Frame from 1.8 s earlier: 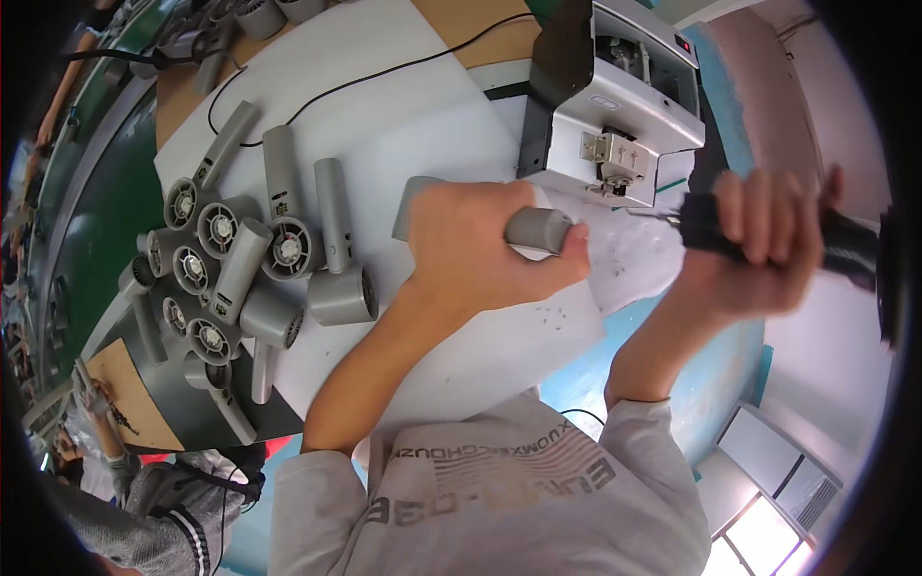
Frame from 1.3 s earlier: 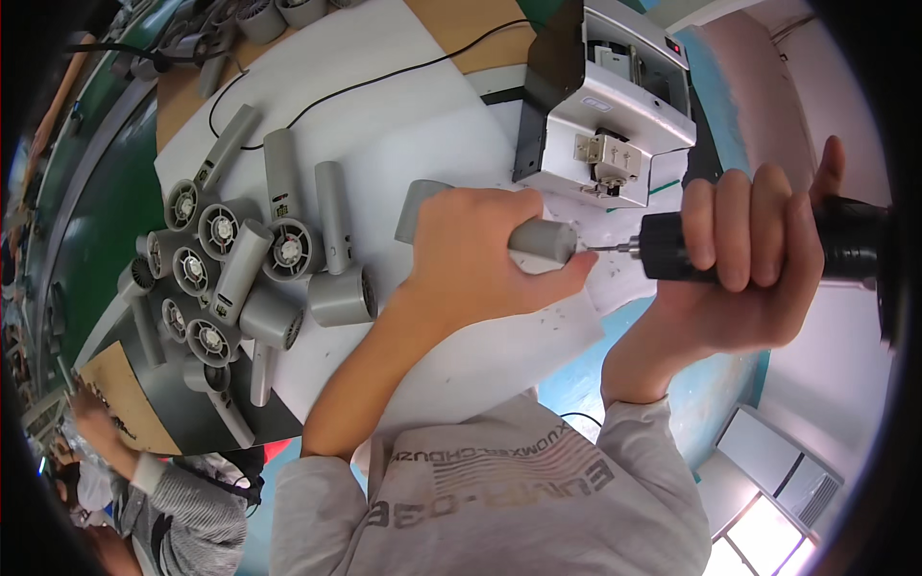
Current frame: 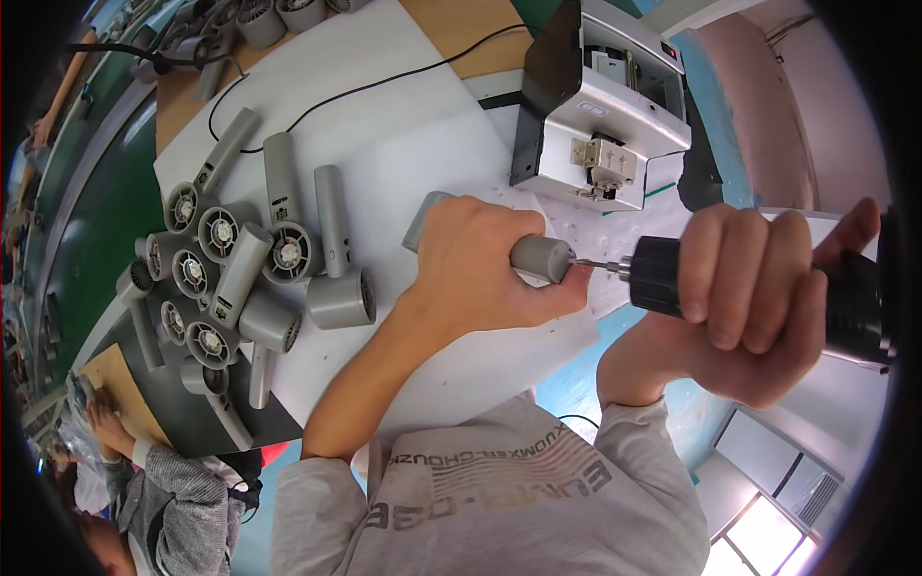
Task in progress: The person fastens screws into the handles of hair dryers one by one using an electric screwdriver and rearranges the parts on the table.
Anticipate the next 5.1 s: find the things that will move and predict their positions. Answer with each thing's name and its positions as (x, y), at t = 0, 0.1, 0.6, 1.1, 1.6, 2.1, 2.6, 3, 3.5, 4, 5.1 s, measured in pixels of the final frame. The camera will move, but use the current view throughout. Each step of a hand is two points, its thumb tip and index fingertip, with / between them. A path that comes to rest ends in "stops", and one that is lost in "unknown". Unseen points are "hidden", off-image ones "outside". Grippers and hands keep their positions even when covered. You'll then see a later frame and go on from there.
black electric screwdriver: (771, 291) (752, 279) (743, 280) (744, 178) (709, 127) (756, 277) (745, 281) (746, 291) (764, 320) (745, 292) (764, 300)
gray hair dryer: (487, 242) (487, 244) (478, 238) (487, 229) (480, 236) (478, 238) (476, 239) (472, 230) (223, 356) (243, 386) (243, 386)
left hand: (575, 278)/(525, 266) (572, 280)/(524, 266) (571, 266)/(529, 253) (508, 206)/(489, 241) (526, 219)/(509, 246) (548, 232)/(514, 264) (553, 234)/(517, 262) (564, 223)/(528, 247) (249, 333)/(218, 316) (128, 262)/(136, 276) (383, 313)/(388, 260)
right hand: (820, 304)/(862, 186) (793, 289)/(842, 159) (763, 310)/(849, 207) (695, 142)/(749, 91) (642, 97)/(689, 62) (793, 276)/(835, 160) (775, 278)/(820, 161) (746, 281)/(830, 207) (766, 298)/(793, 255) (766, 299)/(764, 204) (795, 343)/(785, 217)

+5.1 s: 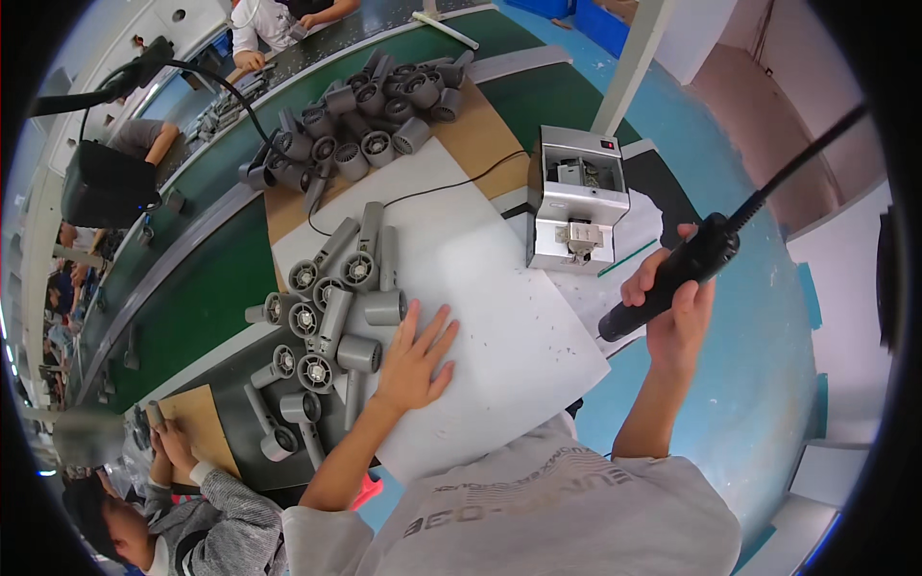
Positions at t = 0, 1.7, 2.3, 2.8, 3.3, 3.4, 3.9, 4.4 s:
black electric screwdriver: (673, 276) (691, 304) (680, 288) (706, 298) (689, 261) (673, 230) (661, 235) (648, 216)
gray hair dryer: hidden hidden hidden (347, 130) (473, 207) (502, 266) (486, 293) (484, 295)
left hand: (449, 363)/(452, 324) (389, 317)/(378, 267) (452, 181)/(441, 162) (369, 121)/(354, 113) (491, 205)/(471, 178) (516, 269)/(499, 245) (516, 291)/(496, 290) (525, 291)/(500, 297)
right hand: (695, 288)/(683, 222) (730, 331)/(702, 283) (711, 312)/(695, 266) (682, 305)/(713, 257) (677, 281)/(678, 226) (661, 265)/(670, 195) (642, 242)/(653, 185) (612, 210)/(644, 160)

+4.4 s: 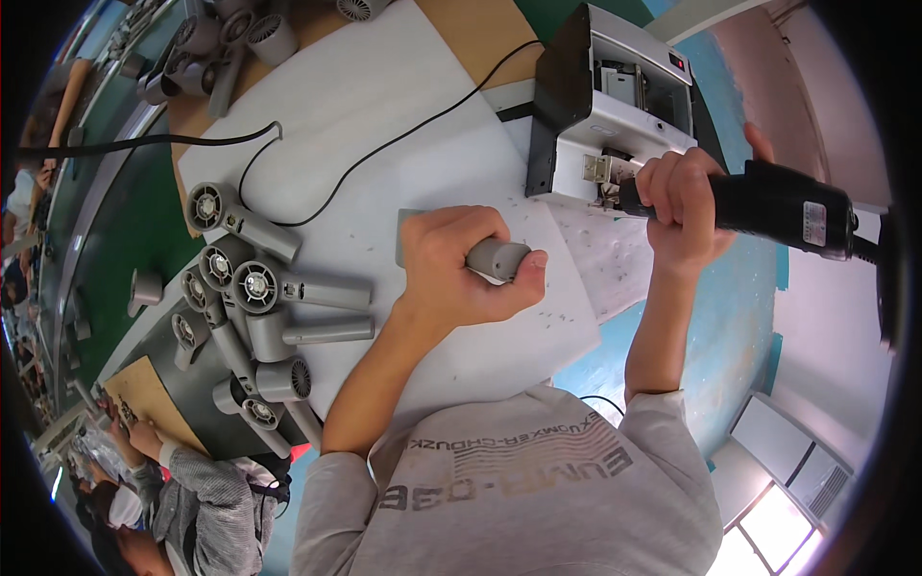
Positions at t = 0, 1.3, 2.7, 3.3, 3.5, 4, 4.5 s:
black electric screwdriver: (739, 202) (717, 330) (727, 168) (724, 327) (726, 316) (718, 305) (741, 323)
gray hair dryer: (464, 251) (461, 248) (446, 243) (452, 248) (453, 252) (458, 251) (463, 246)
left hand: (529, 253)/(488, 255) (547, 259)/(500, 262) (498, 225)/(474, 254) (515, 241)/(488, 262) (518, 239)/(490, 259) (537, 250)/(506, 262) (536, 257)/(509, 259)
right hand: (691, 169)/(750, 115) (737, 314)/(830, 276) (667, 141)/(707, 92) (717, 305)/(830, 228) (721, 305)/(833, 220) (724, 300)/(832, 218) (771, 322)/(849, 274)

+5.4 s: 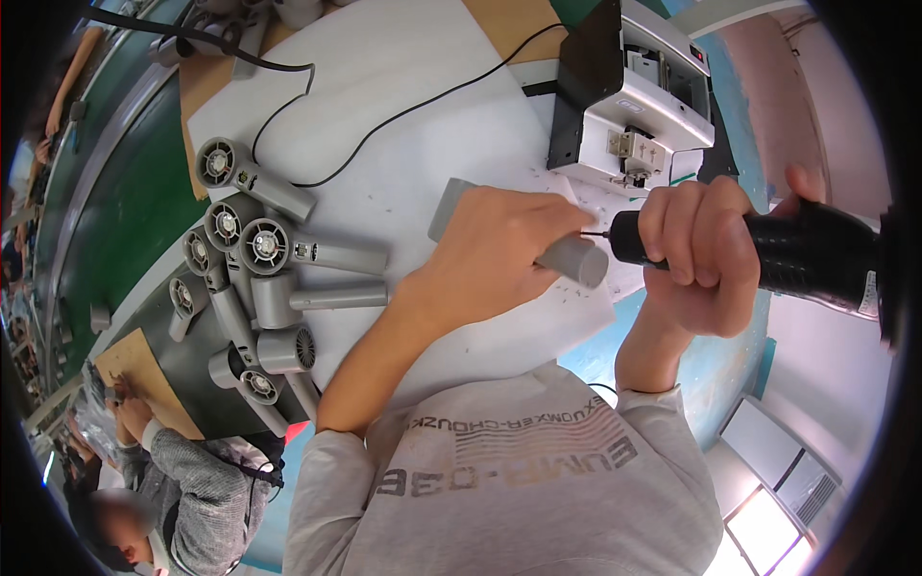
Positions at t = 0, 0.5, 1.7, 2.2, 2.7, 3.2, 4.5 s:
black electric screwdriver: (752, 252) (758, 293) (758, 302) (758, 329) (762, 334) (748, 326) (769, 280)
gray hair dryer: (511, 238) (495, 224) (491, 229) (499, 238) (496, 240) (492, 240) (500, 243)
left hand: (563, 255)/(581, 228) (556, 217)/(530, 245) (570, 217)/(544, 242) (571, 219)/(554, 245) (563, 218)/(537, 247) (563, 212)/(521, 246) (565, 197)/(537, 249)
right hand: (742, 235)/(810, 162) (781, 305)/(856, 251) (755, 319)/(820, 274) (744, 398)/(820, 322) (812, 372)/(854, 352) (795, 368)/(843, 335) (849, 317)/(873, 221)

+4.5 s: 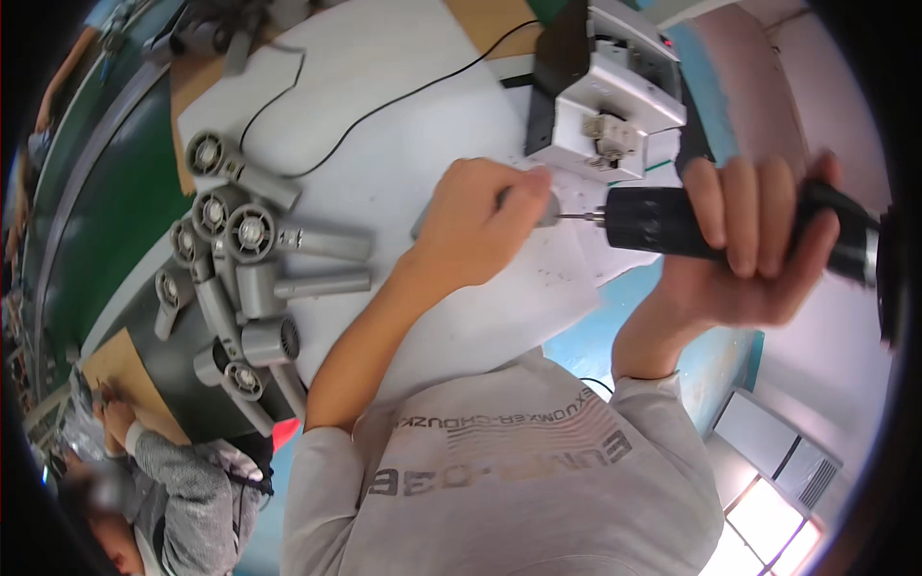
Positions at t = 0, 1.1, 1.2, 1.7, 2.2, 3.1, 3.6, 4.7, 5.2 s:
black electric screwdriver: (742, 226) (710, 101) (726, 113) (709, 115) (694, 108) (726, 201) (737, 219) (751, 271) (718, 279)
gray hair dryer: (483, 216) (441, 181) (441, 181) (441, 181) (441, 181) (399, 156) (427, 168) (432, 209) (444, 230)
left hand: (543, 177)/(519, 230) (625, 208)/(638, 147) (639, 231)/(651, 165) (656, 294)/(604, 282) (648, 246)/(610, 249) (445, 128)/(393, 97) (444, 201)/(408, 155) (491, 235)/(524, 201) (512, 230)/(474, 245)
right hand: (829, 251)/(835, 152) (740, 30)/outside (779, 60)/outside (715, 18)/outside (680, 5)/outside (702, 192)/(714, 104) (726, 207)/(738, 142) (805, 295)/(812, 206) (818, 340)/(831, 259)

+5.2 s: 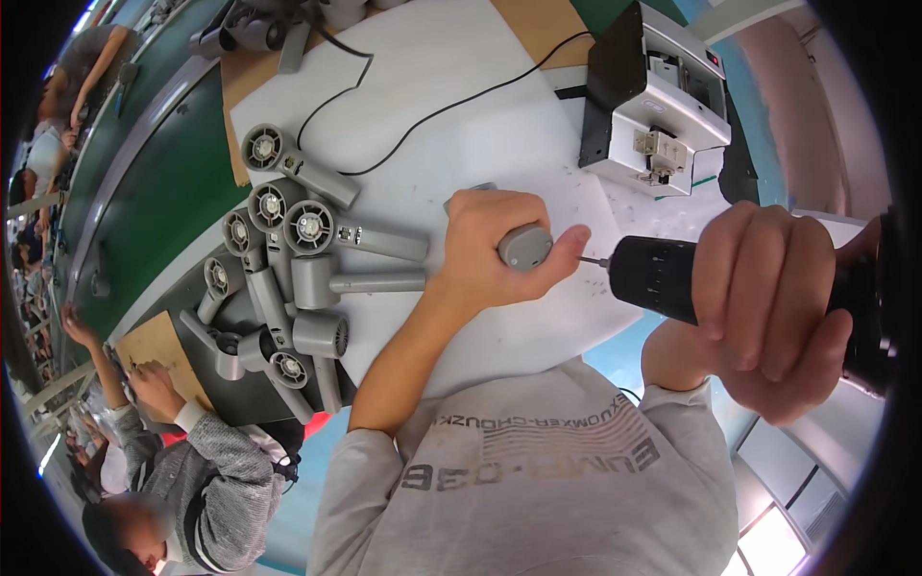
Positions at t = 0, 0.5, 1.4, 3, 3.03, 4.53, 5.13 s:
black electric screwdriver: (756, 298) (701, 261) (816, 307) (807, 264) (807, 266) (786, 258) (797, 305)
gray hair dryer: (504, 233) (497, 238) (275, 287) hidden hidden (266, 189) (266, 189)
gray hair dryer: hidden hidden hidden (390, 58) (388, 63) (405, 86) (405, 86)
gray hair dryer: hidden hidden hidden (418, 21) (429, 18) (441, 34) (441, 34)
gray hair dryer: hidden hidden hidden outside (427, 1) (479, 27) (479, 27)
left hand: (565, 237)/(528, 249) (553, 230)/(525, 243) (262, 286)/(270, 243) (422, 69)/(401, 39) (405, 59)/(385, 35) (327, 395)/(264, 394) (278, 383)/(243, 367)
right hand: (839, 362)/(855, 287) (766, 302)/(744, 341) (860, 341)/(849, 334) (809, 278)/(821, 245) (811, 277)/(823, 244) (802, 247)/(806, 216) (792, 304)/(806, 263)

